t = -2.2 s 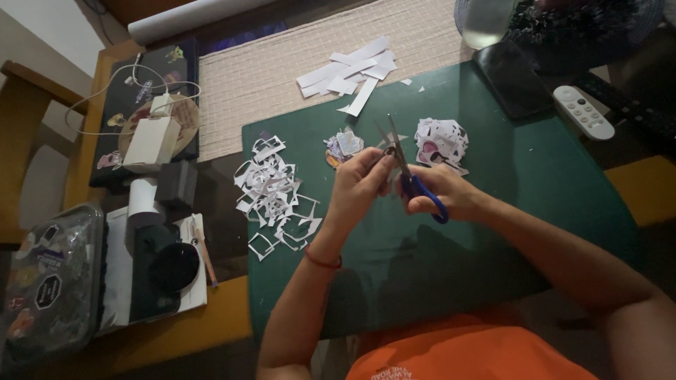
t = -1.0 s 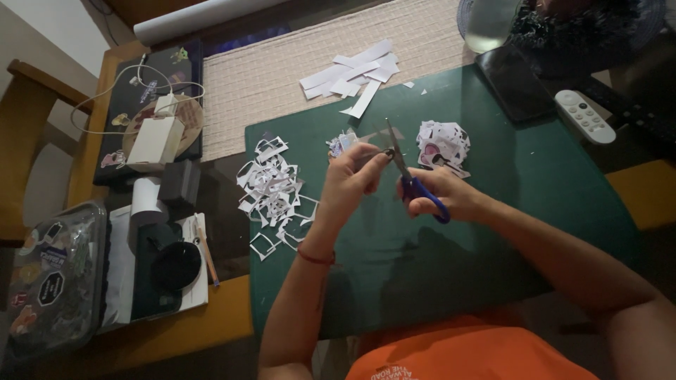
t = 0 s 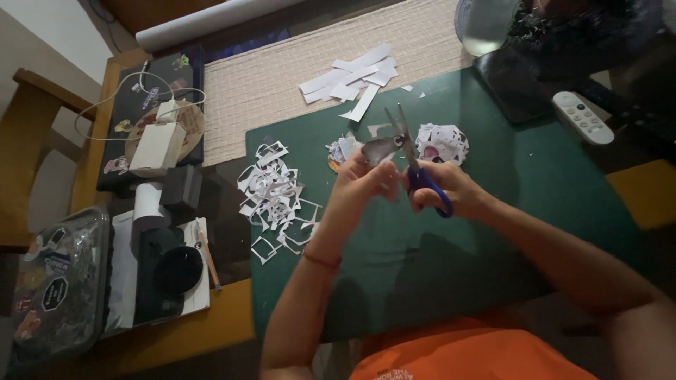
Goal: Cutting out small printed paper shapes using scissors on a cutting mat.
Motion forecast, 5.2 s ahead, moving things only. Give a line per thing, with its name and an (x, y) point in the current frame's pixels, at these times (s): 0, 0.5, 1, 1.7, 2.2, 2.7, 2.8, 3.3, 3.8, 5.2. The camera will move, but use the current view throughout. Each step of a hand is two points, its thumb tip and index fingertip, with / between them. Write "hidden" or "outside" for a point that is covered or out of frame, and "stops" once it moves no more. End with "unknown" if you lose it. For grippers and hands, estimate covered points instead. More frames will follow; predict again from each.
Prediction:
blue-handled scissors: (414, 168) (406, 177) (406, 177) (406, 178) (406, 178) (406, 177) (406, 178) (412, 167) (445, 131) (408, 173)
dark printed paper shape: (380, 149) (374, 151) (373, 152) (369, 148) (369, 149) (367, 146) (367, 147) (330, 136) (346, 150) hidden
white paper border offcut: (382, 131) (390, 128) (390, 129) (383, 129) (382, 130) (380, 128) (379, 129) (375, 185) (375, 185) hidden
left hand: (392, 164)/(392, 159) (384, 157)/(390, 171) (386, 156)/(393, 166) (381, 156)/(388, 165) (383, 157)/(389, 164) (378, 155)/(384, 165) (378, 157)/(385, 166) (344, 144)/(349, 154) (351, 160)/(339, 158) (401, 199)/(389, 163)
right hand: (407, 199)/(408, 197) (397, 213)/(401, 201) (403, 212)/(404, 205) (401, 212)/(404, 206) (405, 211)/(406, 203) (403, 211)/(406, 205) (403, 210)/(407, 205) (406, 200)/(411, 200) (430, 154)/(422, 159) (396, 202)/(404, 164)

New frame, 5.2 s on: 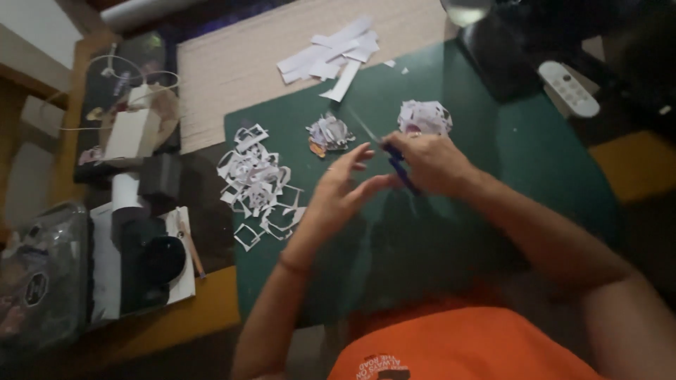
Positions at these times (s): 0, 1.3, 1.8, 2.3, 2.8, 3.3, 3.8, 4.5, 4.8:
blue-handled scissors: (391, 154) (348, 160) (346, 162) (348, 163) (350, 166) (349, 163) (351, 164) stops
long black remote control: hidden hidden hidden (614, 82) (486, 99) (569, 108) (619, 85) (636, 74) (623, 80)
left hand: (383, 182)/(371, 144) (354, 149)/(370, 145) (353, 151)/(368, 147) (353, 152)/(368, 148) stops
right hand: (380, 184)/(386, 145) (542, 55)/(555, 31) unknown

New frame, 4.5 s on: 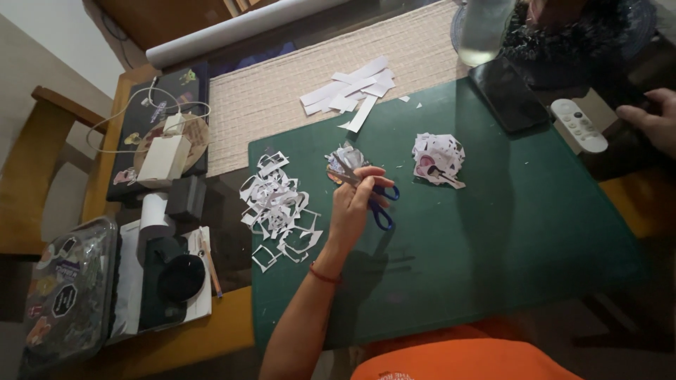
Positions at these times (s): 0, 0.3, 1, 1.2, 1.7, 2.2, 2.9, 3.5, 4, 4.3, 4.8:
blue-handled scissors: (363, 188) (367, 189) (421, 144) (431, 131) (467, 121) (459, 122) (457, 124) (460, 121) (458, 123) (436, 137) (390, 162)
paper with slim dark-haired figure: (444, 176) (444, 176) (444, 176) (444, 176) (444, 176) (438, 172) (437, 151) (435, 155) (423, 156) (396, 175) (372, 172)
long black remote control: (642, 112) (630, 117) (635, 136) stops
left hand: (369, 178)/(384, 175) (371, 177)/(384, 176) (417, 130)/(439, 125) (434, 115)/(448, 107) (433, 179)/(429, 155) (427, 177)/(417, 150) (425, 160)/(423, 158) (424, 152)/(418, 147) (411, 152)/(408, 147) (388, 167)/(385, 162) (379, 170)/(374, 162)
right hand: (614, 108)/(634, 98) (609, 117)/(639, 107) (438, 165)/(443, 134) (444, 147)/(450, 122) (458, 147)/(468, 124) (455, 151)/(457, 125) (458, 152)/(459, 123) (455, 150)/(459, 125) (445, 152)/(456, 132) (417, 170)/(427, 147) (380, 189)/(379, 161)

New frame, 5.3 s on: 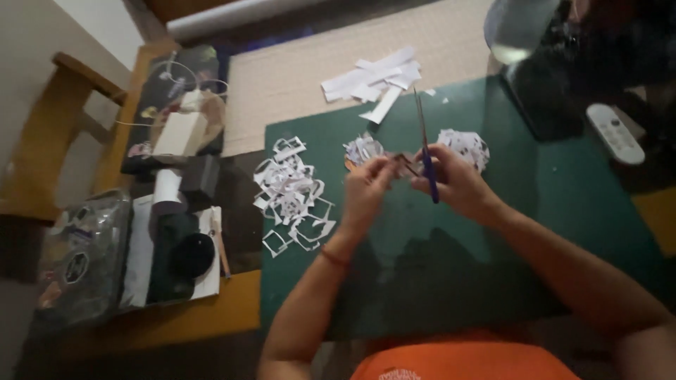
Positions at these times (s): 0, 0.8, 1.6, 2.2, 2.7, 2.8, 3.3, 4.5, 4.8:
blue-handled scissors: (426, 153) (541, 95) (532, 75) (607, 56) (420, 167) (418, 174) (416, 188) (420, 183) (421, 184)
paper with slim dark-haired figure: (407, 165) (392, 158) (393, 158) (395, 159) (387, 154) stops
left hand: (398, 161)/(401, 167) (379, 154)/(382, 169) (381, 155)/(384, 167) (381, 156)/(385, 169) (369, 150)/(378, 164) (367, 150)/(376, 165) (368, 150)/(373, 165) (372, 153)/(379, 166) (373, 153)/(379, 166)
right hand: (410, 185)/(414, 157) (517, 104)/(567, 71) (513, 103)/(566, 68) (581, 36)/(579, 52) (407, 189)/(417, 176) (404, 198)/(416, 189) (412, 218)/(417, 203) (418, 211)/(425, 205) (418, 211)/(423, 206)

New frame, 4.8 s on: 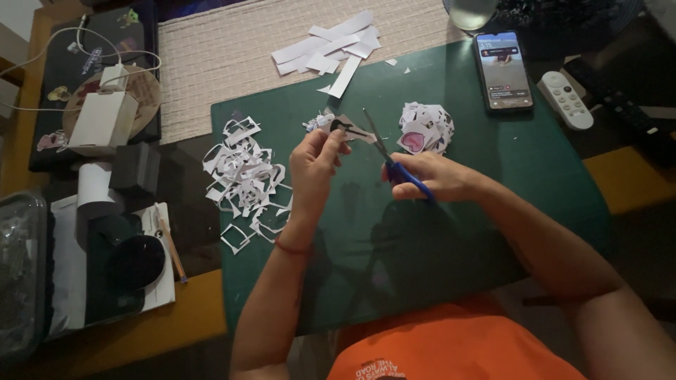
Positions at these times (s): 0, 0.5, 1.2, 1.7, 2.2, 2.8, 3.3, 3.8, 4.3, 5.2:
paper with slim dark-haired figure: (352, 130) (351, 129) (347, 128) (345, 128) (346, 131) (345, 130) (352, 117) (358, 120) (364, 121) (365, 120)
left hand: (338, 131)/(345, 146) (338, 132)/(346, 146) (334, 129)/(343, 142) (332, 128)/(341, 140) (337, 129)/(345, 142) (334, 127)/(341, 141) (355, 137)/(358, 142) (363, 145)/(364, 147) (366, 149)/(367, 151) (366, 147)/(370, 152)

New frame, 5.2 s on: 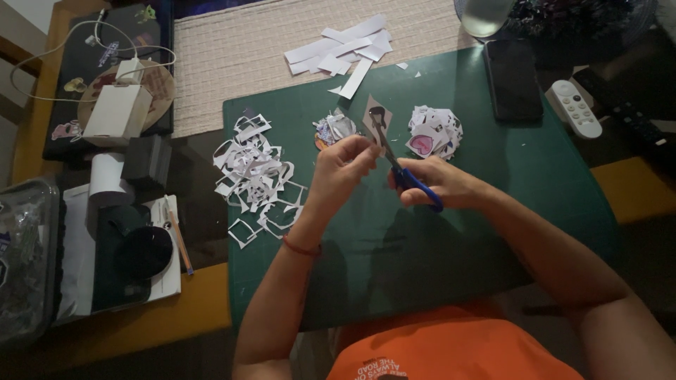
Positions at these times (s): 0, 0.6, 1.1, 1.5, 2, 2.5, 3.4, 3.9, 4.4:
paper with slim dark-haired figure: (377, 121) (383, 122) (378, 122) (377, 124) (374, 125) (373, 121) (371, 133) stops
left hand: (376, 147)/(380, 152) (384, 149)/(383, 152) (383, 148)/(384, 151) (386, 149)/(387, 151) (385, 148)/(385, 150) (385, 145)/(385, 147) (365, 133)/(366, 139) (369, 134)/(369, 141) (371, 136)/(370, 143)

